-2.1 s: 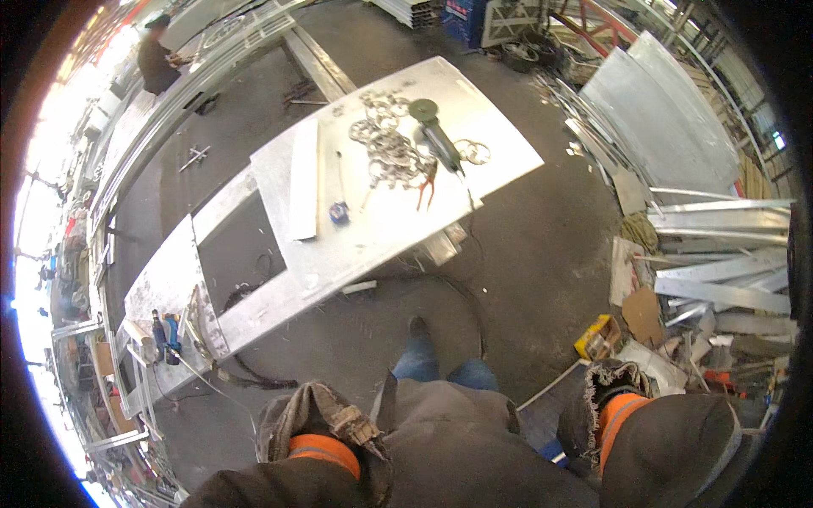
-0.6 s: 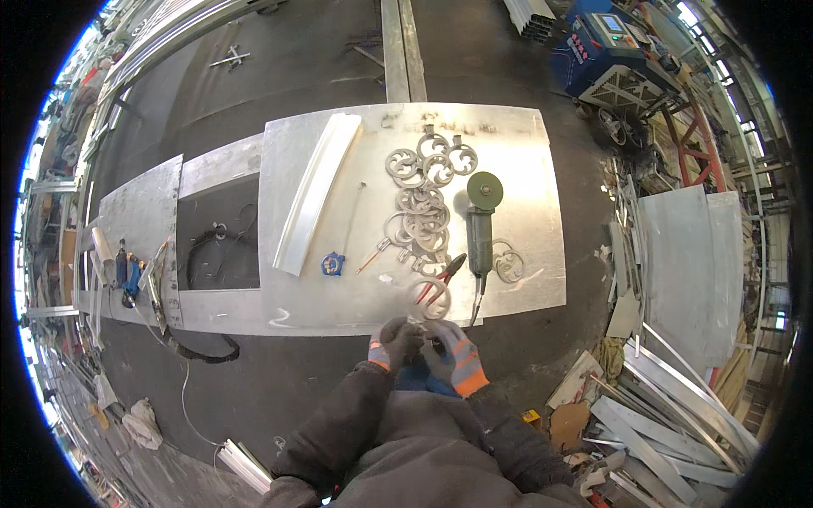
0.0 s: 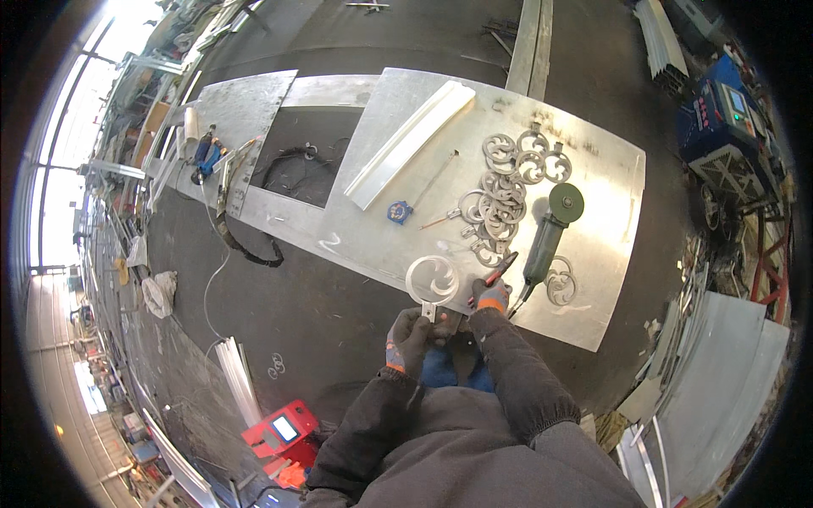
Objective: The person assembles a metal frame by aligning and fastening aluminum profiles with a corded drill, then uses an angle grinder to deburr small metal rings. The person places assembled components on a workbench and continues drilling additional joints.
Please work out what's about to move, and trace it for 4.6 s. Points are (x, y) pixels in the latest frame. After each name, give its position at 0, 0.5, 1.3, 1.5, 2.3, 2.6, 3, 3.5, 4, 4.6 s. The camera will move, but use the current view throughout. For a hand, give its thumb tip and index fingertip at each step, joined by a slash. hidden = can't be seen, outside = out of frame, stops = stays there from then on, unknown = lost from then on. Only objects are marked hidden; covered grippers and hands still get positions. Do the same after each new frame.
green angle grinder: (549, 237) (549, 237) (549, 237) (549, 237) (562, 261) (619, 327) (615, 388) (603, 371) (613, 368) (633, 375)
red-handled pliers: (495, 274) (515, 332) (492, 326) (458, 309) (453, 334) (522, 336) (530, 366) (550, 387) (559, 374) (572, 347)
ornamental metal ring with tab: (432, 281) (481, 266) (508, 269) (476, 258) (467, 281) (559, 285) (581, 330) (598, 358) (589, 344) (604, 328)
left hand: (424, 318)/(429, 312) (449, 297)/(456, 292) (486, 326)/(489, 319) (471, 322)/(481, 322) (483, 343)/(471, 346) (546, 355)/(531, 354) (547, 392)/(532, 383) (556, 408)/(547, 402) (569, 398)/(552, 386) (576, 360)/(565, 366)
right hand: (482, 282)/(492, 285) (509, 353)/(510, 346) (489, 351)/(499, 340) (467, 355)/(478, 334) (557, 256)/(550, 258) (611, 337)/(606, 322) (609, 383)/(605, 374) (601, 366)/(597, 360) (608, 364)/(611, 362) (630, 367)/(632, 368)

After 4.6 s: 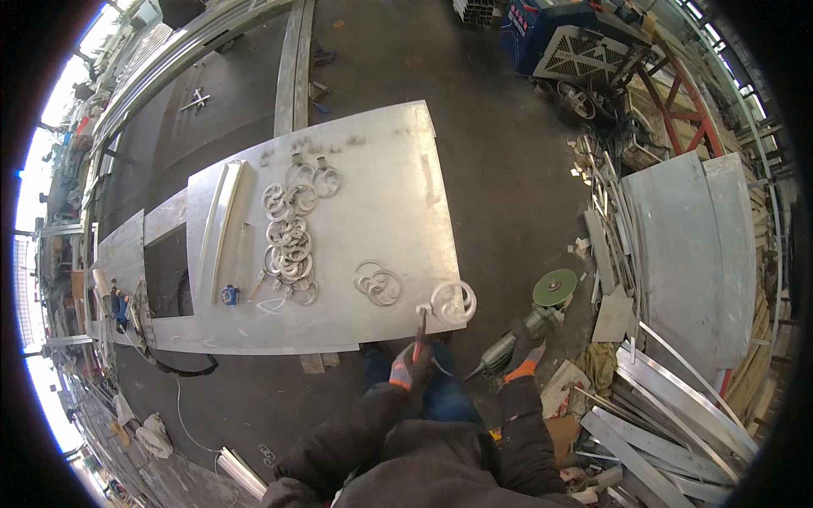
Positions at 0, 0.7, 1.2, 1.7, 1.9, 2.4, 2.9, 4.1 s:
green angle grinder: (526, 329) (518, 288) (518, 270) (487, 268) (481, 266) (473, 265) stops
red-handled pliers: (419, 340) (455, 310) (448, 300) (441, 276) (445, 276) stops
ornamental metal ring with tab: (453, 302) (493, 285) (484, 270) (466, 240) (469, 240) stops
left hand: (432, 350)/(430, 359) (454, 324)/(448, 319) (445, 316)/(437, 312) (439, 296)/(436, 286) (444, 292)/(437, 288) (448, 308)/(441, 296) (450, 301)/(443, 283) (446, 312)/(448, 280)
right hand: (517, 324)/(529, 319) (507, 295)/(504, 291) (505, 277)/(511, 269) (469, 287)/(479, 280) (461, 286)/(472, 277) stops

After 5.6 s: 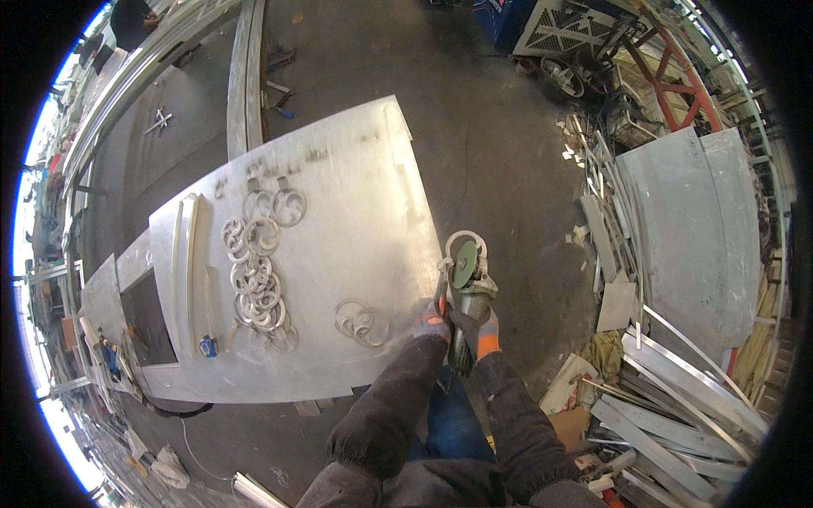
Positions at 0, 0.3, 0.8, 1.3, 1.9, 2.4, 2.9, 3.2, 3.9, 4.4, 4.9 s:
green angle grinder: (471, 297) (500, 294) (485, 284) (488, 281) (488, 276) (488, 278) (488, 282) (488, 280) (493, 275) (486, 277) (468, 290)
red-handled pliers: (442, 292) (431, 287) (410, 281) (408, 282) (408, 282) (408, 282) (408, 283) (408, 282) (428, 282) (411, 280) (425, 291)
ornamental metal ring with tab: (465, 250) (469, 259) (452, 269) (451, 271) (451, 270) (452, 271) (451, 270) (452, 271) (468, 273) (455, 263) (450, 250)
left hand: (443, 323)/(436, 306) (429, 298)/(419, 297) (396, 293)/(398, 285) (396, 292)/(393, 289) (392, 293)/(393, 288) (391, 296)/(394, 288) (389, 295)/(394, 288) (395, 294)/(396, 289) (431, 294)/(425, 288) (410, 290)/(401, 288) (428, 305)/(419, 305)
right hand: (454, 313)/(466, 300) (485, 310)/(493, 295) (474, 303)/(479, 281) (480, 301)/(485, 287) (476, 296)/(483, 285) (479, 300)/(483, 288) (478, 301)/(483, 290) (478, 300)/(483, 289) (488, 290)/(490, 275) (473, 294)/(482, 282) (448, 304)/(460, 294)

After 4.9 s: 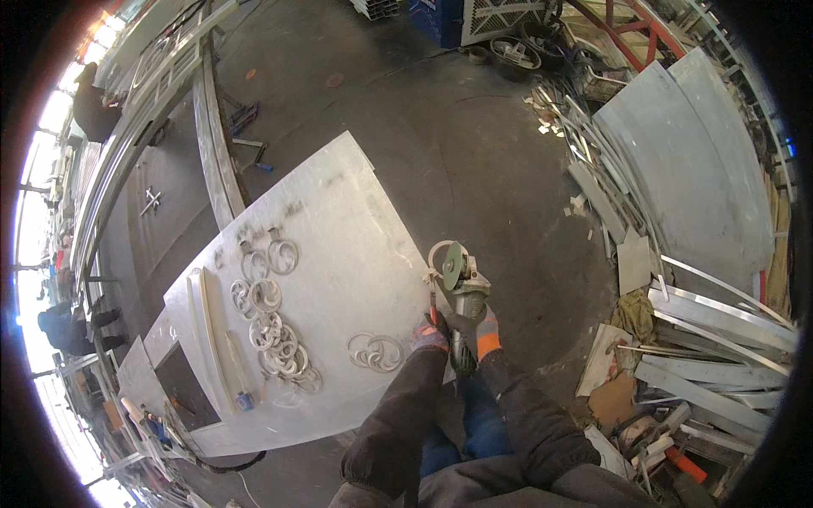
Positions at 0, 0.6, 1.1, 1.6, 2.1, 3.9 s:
green angle grinder: (466, 297) (463, 298) (478, 287) (480, 287) (491, 284) (313, 410)
red-handled pliers: (433, 305) (437, 306) (430, 305) (416, 303) (427, 296) hidden
ornamental metal ring with tab: (447, 259) (451, 259) (455, 265) (452, 281) (460, 271) hidden
left hand: (439, 317)/(432, 319) (443, 322)/(435, 316) (430, 325)/(423, 321) (412, 312)/(403, 313) (423, 313)/(417, 310) (359, 451)/(346, 428)
right hand: (449, 316)/(460, 303) (445, 318)/(455, 304) (464, 307)/(474, 291) (476, 311)/(483, 289) (490, 305)/(490, 296) (322, 427)/(325, 419)

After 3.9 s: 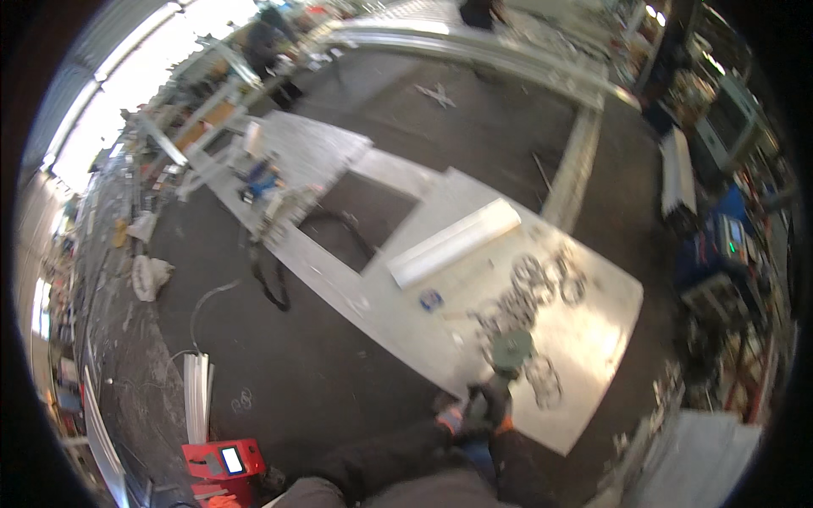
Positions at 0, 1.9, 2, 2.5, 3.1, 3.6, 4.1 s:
green angle grinder: (499, 375) (461, 349) stops
left hand: (491, 427)/(494, 405) (510, 406)/(504, 411) (505, 406)/(505, 415) (451, 396)/(448, 395) (373, 425)/(381, 426) (279, 437)/(284, 433) (207, 356)/(210, 354)
right hand: (482, 388)/(481, 385) (508, 427)/(504, 426) (506, 430)/(502, 430) (531, 379)/(536, 370) (381, 437)/(373, 428) (422, 342)/(427, 340) (328, 307)/(339, 308)

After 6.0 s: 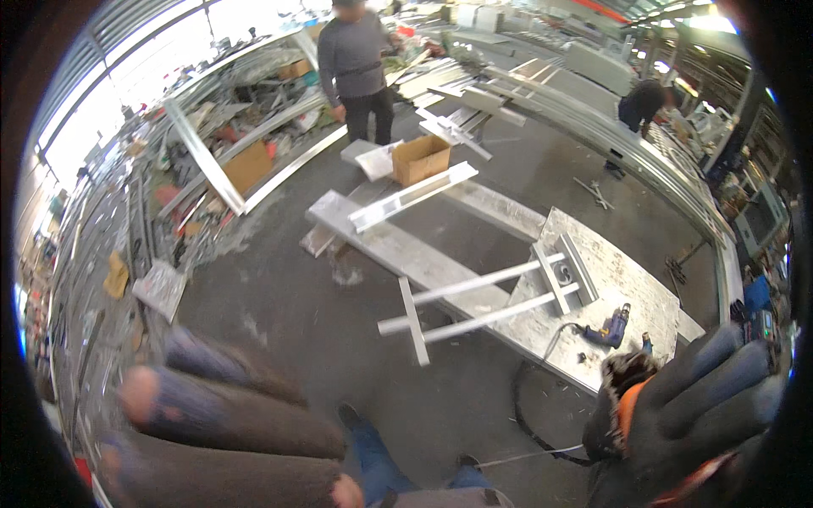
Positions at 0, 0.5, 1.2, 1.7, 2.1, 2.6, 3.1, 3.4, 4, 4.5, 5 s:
red-framed glasses: hidden (239, 258) (224, 127) (219, 74) hidden hidden hidden hidden hidden hidden hidden
left hand: outside (210, 253)/(214, 250) (207, 121)/(211, 127) (208, 77)/(213, 75) (234, 43)/(236, 44) (303, 31)/(309, 33) (350, 122)/(357, 123) (377, 121)/(384, 123) (434, 134)/(447, 128) (438, 140)/(454, 136) (435, 141)/(451, 136)
right hand: (679, 485)/(696, 471) (279, 250)/(281, 246) (248, 123)/(252, 124) (221, 72)/(231, 73) (254, 49)/(260, 49) (325, 29)/(328, 29) (364, 146)/(363, 149) (378, 152)/(379, 158) (427, 165)/(431, 176) (432, 154)/(432, 169) (419, 156)/(424, 168)

